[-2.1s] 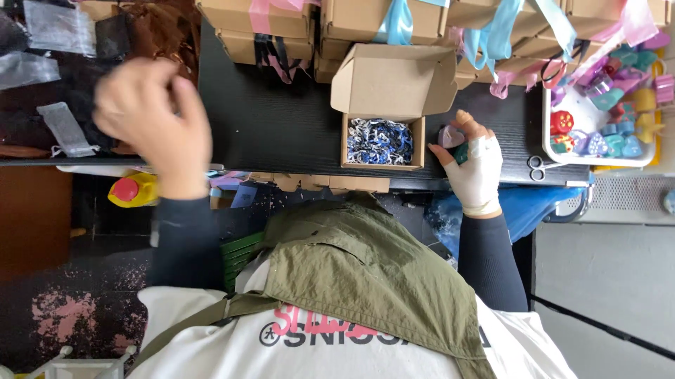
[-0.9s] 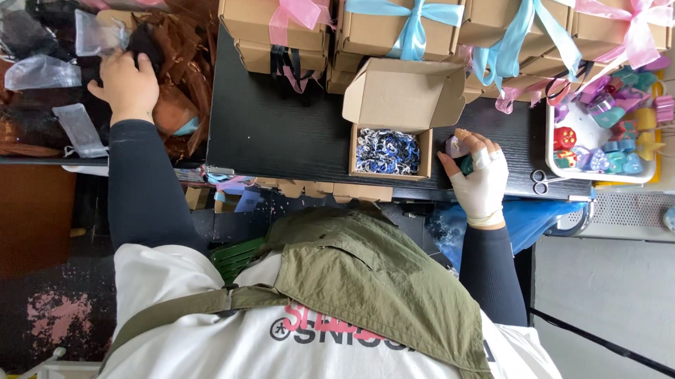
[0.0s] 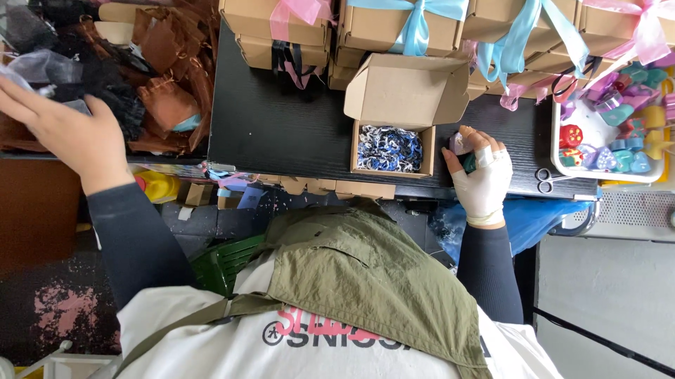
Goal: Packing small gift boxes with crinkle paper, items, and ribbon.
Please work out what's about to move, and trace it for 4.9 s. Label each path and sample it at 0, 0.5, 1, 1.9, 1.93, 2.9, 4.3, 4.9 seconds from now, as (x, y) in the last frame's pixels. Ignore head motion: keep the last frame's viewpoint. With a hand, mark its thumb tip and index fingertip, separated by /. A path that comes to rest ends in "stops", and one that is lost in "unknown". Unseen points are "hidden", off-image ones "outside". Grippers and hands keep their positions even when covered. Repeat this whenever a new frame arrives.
sheer white organza bag: (11, 82) (15, 92) (38, 72) (80, 16) (85, 19) (355, 208) (399, 228) (369, 235)
sheer white organza bag: (76, 107) (59, 100) (88, 100) (159, 84) (163, 88) (336, 218) (341, 228) hidden
lavender heart-shaped soap: (460, 142) (460, 142) (460, 142) (460, 142) (460, 142) (470, 137) (424, 214) (394, 237)
teal heart-shaped soap: (468, 161) (468, 161) (468, 161) (468, 161) (468, 161) (477, 154) (418, 222) (413, 234)
left hand: (83, 106)/(7, 82) (69, 114)/(4, 98) (56, 103)/(21, 86) (121, 54)/(67, 29) (125, 56)/(73, 33) (338, 192)/(330, 188) (336, 186)/(353, 188) (359, 237)/(397, 205)
right hand: (446, 153)/(463, 132) (445, 151)/(463, 131) (443, 151)/(460, 132) (446, 149)/(464, 129) (446, 149)/(464, 129) (449, 152)/(473, 120) (447, 236)/(415, 200) (390, 270)/(386, 228)

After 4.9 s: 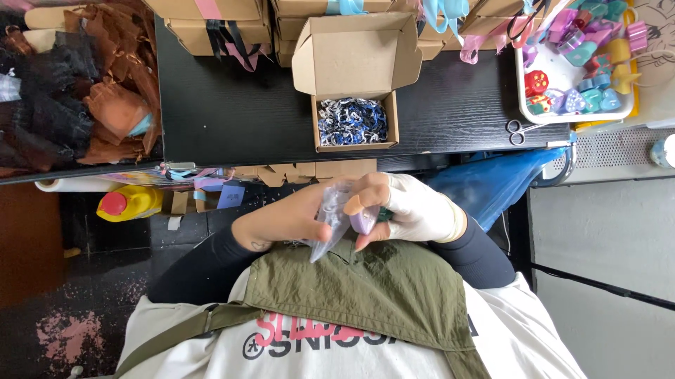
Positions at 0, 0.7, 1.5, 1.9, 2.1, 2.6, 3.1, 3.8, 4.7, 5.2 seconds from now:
sheer white organza bag: (330, 221) (332, 189) (332, 184) (334, 184) (337, 188) (345, 199) (345, 187) (341, 181) (353, 174) (340, 188)
lavender heart-shaped soap: (364, 219) (376, 166) (369, 182) (359, 182) (366, 176) (366, 173) (356, 179) (343, 168) (349, 185) (338, 193)
teal heart-shaped soap: (384, 214) (389, 202) (394, 190) (384, 186) (387, 183) (393, 181) hidden hidden (397, 186) (388, 181)
left hand: (324, 225)/(368, 186) (338, 208)/(344, 156) (347, 205)/(346, 166) (350, 209)/(338, 169) (357, 217)/(342, 171) (355, 179)/(346, 175) (342, 152)/(348, 166) (327, 141)/(353, 156) (333, 145)/(336, 158) (314, 130)/(328, 141)
right hand: (365, 253)/(354, 211) (366, 189)/(367, 153) (363, 213)/(370, 159) (356, 205)/(355, 144) (357, 202)/(351, 148) (361, 196)/(374, 145) (350, 210)/(366, 159) (336, 201)/(356, 172) (364, 210)/(397, 128) (388, 231)/(395, 233)

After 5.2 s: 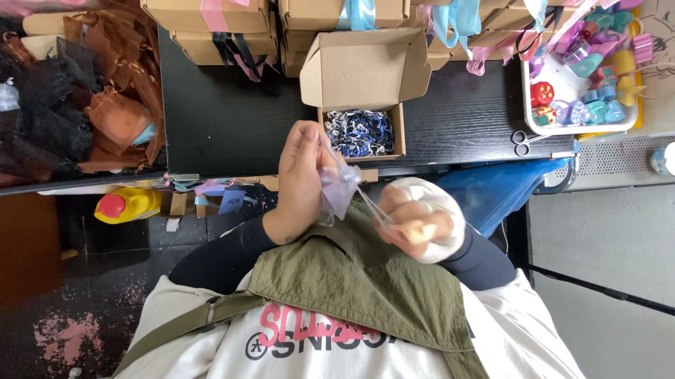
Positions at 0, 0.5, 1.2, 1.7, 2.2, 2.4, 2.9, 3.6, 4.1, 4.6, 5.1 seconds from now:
sheer white organza bag: (340, 189) (348, 165) (380, 129) (376, 121) stops
sheer white organza bag: hidden hidden hidden hidden (349, 173) (353, 179) (344, 183) (349, 187) (350, 189) (356, 189) (372, 191)
lavender heart-shaped soap: (337, 194) (338, 171) (383, 141) (373, 132) stops
teal heart-shaped soap: (387, 181) (379, 176) (412, 137) (434, 110) (427, 168) (428, 168) (390, 172) (376, 187) (374, 183) (359, 183) (364, 198)
left hand: (312, 130)/(326, 140) (297, 121)/(312, 132) (347, 157)/(341, 152) (341, 160)/(338, 141) (338, 177)/(341, 125) (351, 174)/(350, 137) (344, 176)/(348, 145) (348, 175)/(354, 141) (353, 181)/(367, 144) (345, 171)/(368, 155) (359, 191)/(359, 140)
right hand: (387, 232)/(394, 233) (338, 188)/(362, 125) (384, 132)/(378, 85) (397, 124)/(412, 81) (432, 180)/(439, 117) (437, 181)/(433, 119) (378, 205)/(393, 153) (365, 219)/(382, 167) (360, 215)/(383, 172) (368, 190)/(388, 185) (387, 225)/(398, 154)

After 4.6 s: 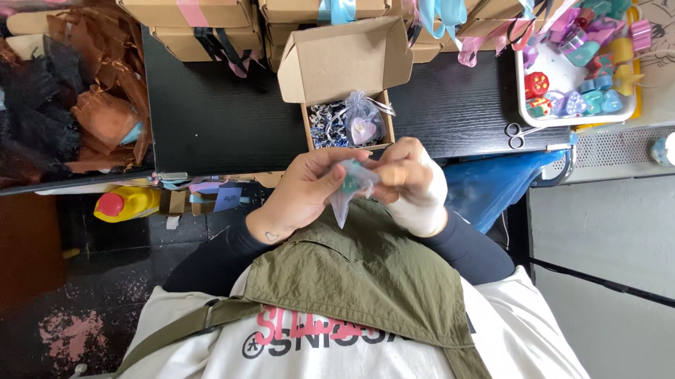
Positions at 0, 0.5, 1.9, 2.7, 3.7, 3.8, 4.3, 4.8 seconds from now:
sheer white organza bag: (351, 187) (367, 189) (343, 138) (334, 125) (339, 143) (340, 142) (338, 140) (326, 143)
teal heart-shaped soap: (353, 181) (359, 197) (335, 147) (337, 132) (335, 150) (339, 145) (336, 147) (325, 149)
open cardboard box with crinkle paper: (347, 100) (347, 100) (347, 100) (348, 95) (341, 119) stops
left hand: (339, 169)/(363, 153) (354, 190)/(353, 138) (303, 121)/(314, 122) (328, 141)/(320, 136) (331, 153)/(340, 133) (332, 154)/(337, 137) (329, 158)/(333, 141) (338, 180)/(271, 101)
right hand: (363, 189)/(382, 183) (383, 223)/(392, 152) (341, 160)/(372, 98) (340, 116)/(319, 89) (378, 152)/(390, 131) (375, 158)/(382, 147) (372, 180)/(382, 159) (393, 129)/(429, 84)

